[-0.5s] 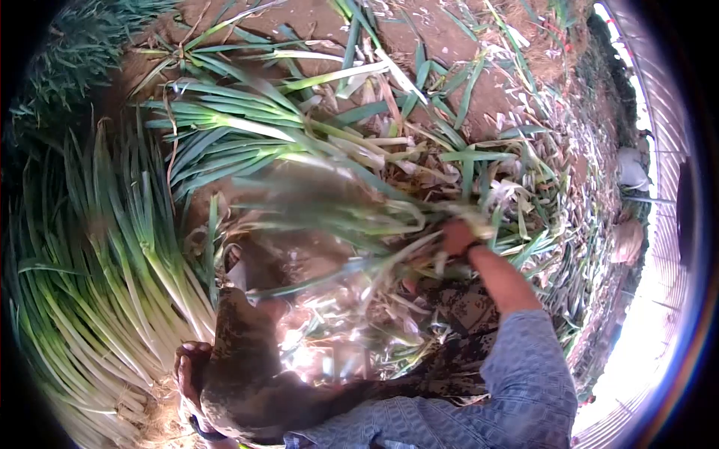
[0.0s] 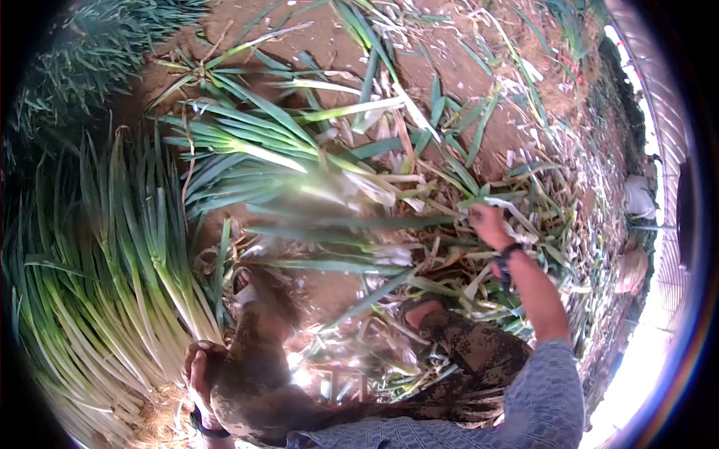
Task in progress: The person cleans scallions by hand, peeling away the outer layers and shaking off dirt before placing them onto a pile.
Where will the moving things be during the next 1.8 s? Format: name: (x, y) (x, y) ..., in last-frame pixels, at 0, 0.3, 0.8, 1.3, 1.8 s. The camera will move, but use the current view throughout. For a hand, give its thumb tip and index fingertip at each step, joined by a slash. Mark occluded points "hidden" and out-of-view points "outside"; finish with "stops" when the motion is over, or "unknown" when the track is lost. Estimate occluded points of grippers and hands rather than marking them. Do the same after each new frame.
long scallion with green leaves: (315, 150) (292, 142) (284, 147) (158, 223) (200, 206)
left hand: (198, 352)/(209, 347) (194, 359)/(192, 352) (197, 280)/(209, 274) (186, 216)/(195, 215) (234, 227)/(246, 233)
right hand: (476, 218)/(474, 211) (359, 178)/(359, 161) (350, 208)/(350, 201) (325, 240)/(323, 236) (321, 210)/(325, 193)

